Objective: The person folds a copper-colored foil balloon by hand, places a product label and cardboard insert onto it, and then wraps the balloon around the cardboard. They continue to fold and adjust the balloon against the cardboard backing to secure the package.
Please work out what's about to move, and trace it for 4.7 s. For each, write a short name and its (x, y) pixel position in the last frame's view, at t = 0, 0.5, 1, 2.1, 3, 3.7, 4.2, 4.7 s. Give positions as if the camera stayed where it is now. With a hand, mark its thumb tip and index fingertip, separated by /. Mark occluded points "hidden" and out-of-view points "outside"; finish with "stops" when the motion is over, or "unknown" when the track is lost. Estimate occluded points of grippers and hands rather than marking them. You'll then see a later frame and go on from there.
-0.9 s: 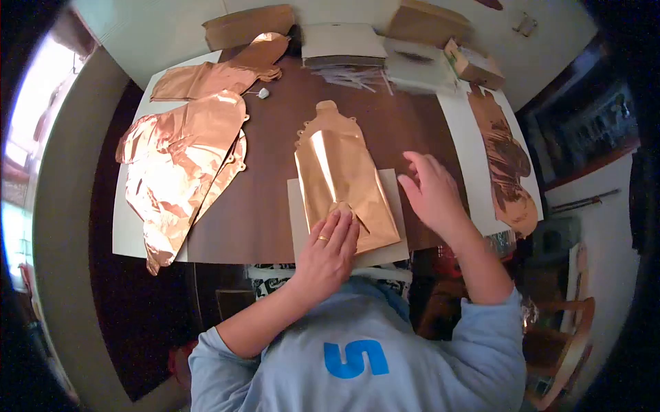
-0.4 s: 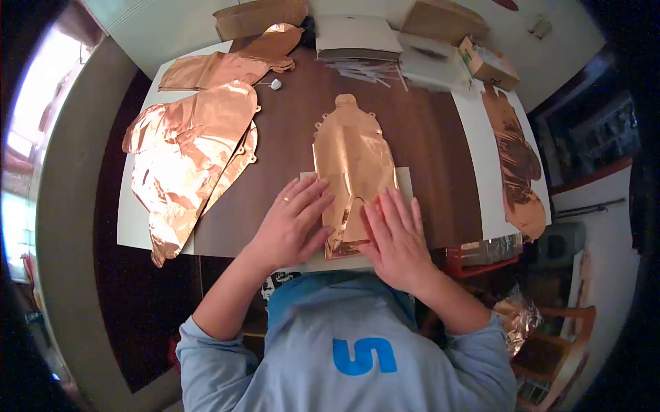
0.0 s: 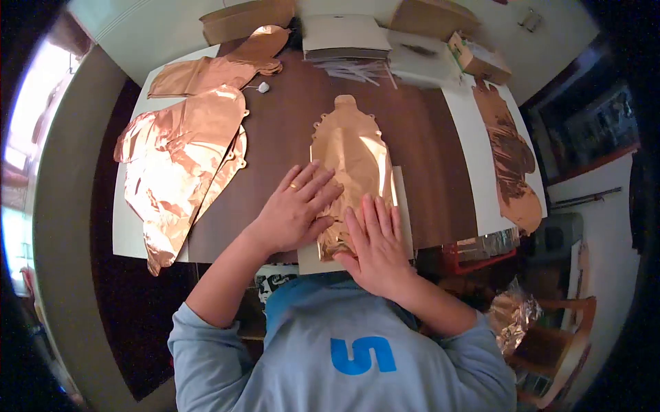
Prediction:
copper foil balloon: (352, 180) (364, 207) (348, 256) (366, 285) (365, 273) (368, 229) (371, 228) (364, 229)
square cardboard sheet: (354, 220) (363, 245) (347, 283) (364, 312) (360, 282) (363, 236) stops
left hand: (329, 220)/(339, 185) (334, 248)/(347, 213) (305, 259)/(281, 198) (317, 289)/(317, 274) (321, 237)/(302, 250) (369, 243)/(370, 196) (372, 242)/(372, 198) (367, 239)/(371, 195)
right hand: (341, 255)/(351, 211) (413, 263)/(407, 264) (390, 289)/(379, 281) (415, 284)/(409, 263) (397, 226)/(400, 233) (411, 203)/(428, 203) (404, 257)/(400, 261) (404, 257)/(399, 257)

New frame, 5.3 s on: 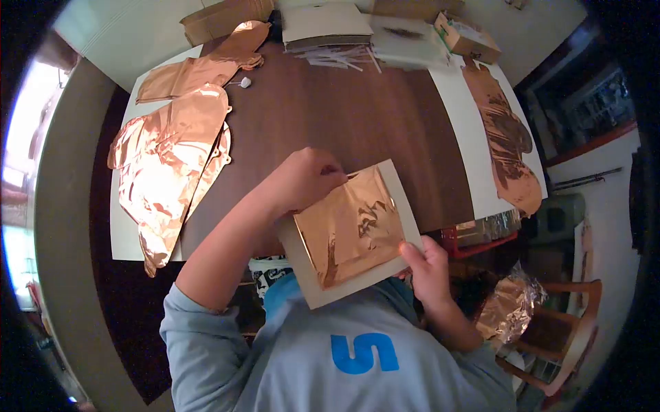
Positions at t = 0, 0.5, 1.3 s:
copper foil balloon: (349, 227) (348, 207) (346, 208)
square cardboard sheet: (349, 234) (348, 218) (490, 176)
left hand: (344, 178)/(332, 180) (361, 219)/(349, 176) (359, 224)/(343, 176)
right hand: (402, 245)/(399, 246) (398, 231)/(396, 230) (533, 208)/(531, 194)

